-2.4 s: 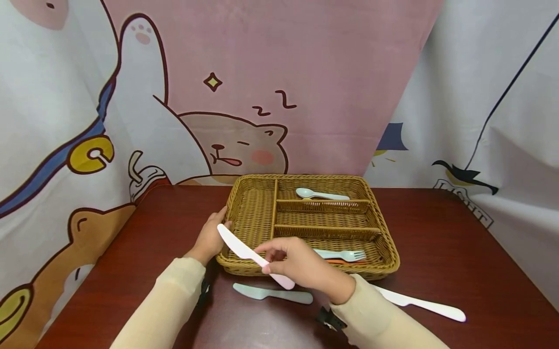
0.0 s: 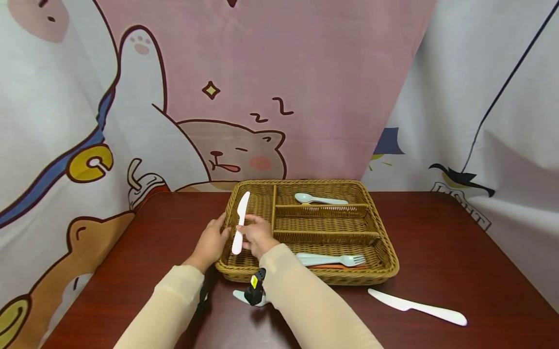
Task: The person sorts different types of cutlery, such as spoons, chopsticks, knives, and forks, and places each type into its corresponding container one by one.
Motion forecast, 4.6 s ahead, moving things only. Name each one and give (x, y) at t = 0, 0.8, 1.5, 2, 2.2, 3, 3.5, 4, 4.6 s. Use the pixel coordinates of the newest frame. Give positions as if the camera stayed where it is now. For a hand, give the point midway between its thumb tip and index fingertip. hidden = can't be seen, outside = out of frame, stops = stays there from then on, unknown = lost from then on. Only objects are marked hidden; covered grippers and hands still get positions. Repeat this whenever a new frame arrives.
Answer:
pink plastic knife: (241, 223) (238, 234) (240, 240) stops
right hand: (245, 221) (244, 235) (244, 229) (239, 221) (239, 223) (247, 264) (262, 289) (272, 299) (277, 302)

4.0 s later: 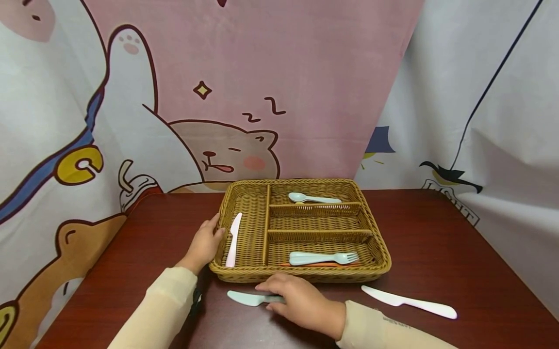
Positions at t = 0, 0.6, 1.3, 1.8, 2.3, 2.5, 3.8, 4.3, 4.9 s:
mint green plastic knife: (267, 299) (267, 299) (267, 300) (265, 301) (259, 274) (259, 265) (239, 219) (237, 217) (233, 223)
right hand: (266, 298) (272, 302) (274, 303) (273, 304) (267, 280) (266, 270) (242, 221) (240, 217) (238, 222)

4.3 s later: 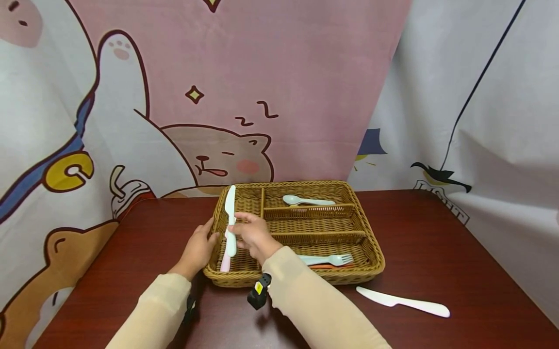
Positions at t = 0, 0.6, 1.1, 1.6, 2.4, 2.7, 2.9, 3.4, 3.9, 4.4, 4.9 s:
mint green plastic knife: (231, 221) (228, 227) (227, 235) (223, 243) stops
right hand: (235, 221) (233, 226) (231, 234) (233, 242) (232, 223) (230, 216) (234, 211) (269, 222) (314, 241) (361, 245) (392, 255)

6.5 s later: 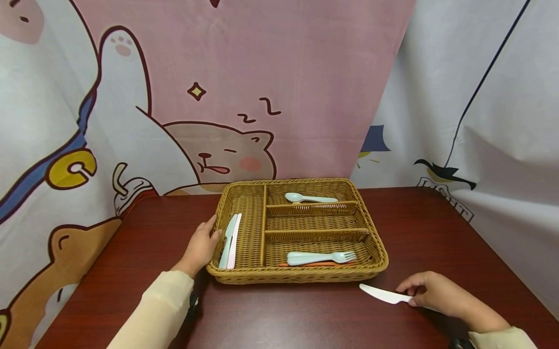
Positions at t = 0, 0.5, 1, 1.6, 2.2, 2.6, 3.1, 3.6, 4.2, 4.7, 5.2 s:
white plastic knife: (406, 299) (406, 302) (406, 302) (402, 299) (373, 275) (346, 258) (311, 235) (282, 217) (257, 209) (245, 208) (238, 216)
right hand: (412, 301) (413, 305) (413, 306) (409, 303) (379, 278) (352, 263) (315, 240) (286, 222) (261, 210) (248, 207) (242, 213)

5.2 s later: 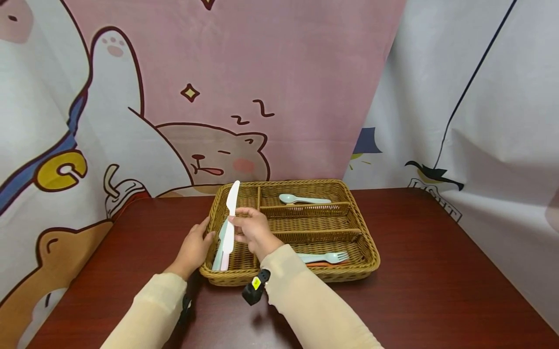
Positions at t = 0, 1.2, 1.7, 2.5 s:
white plastic knife: (231, 217) (223, 235) (221, 243) (222, 244)
right hand: (236, 214) (228, 232) (230, 236) (238, 224)

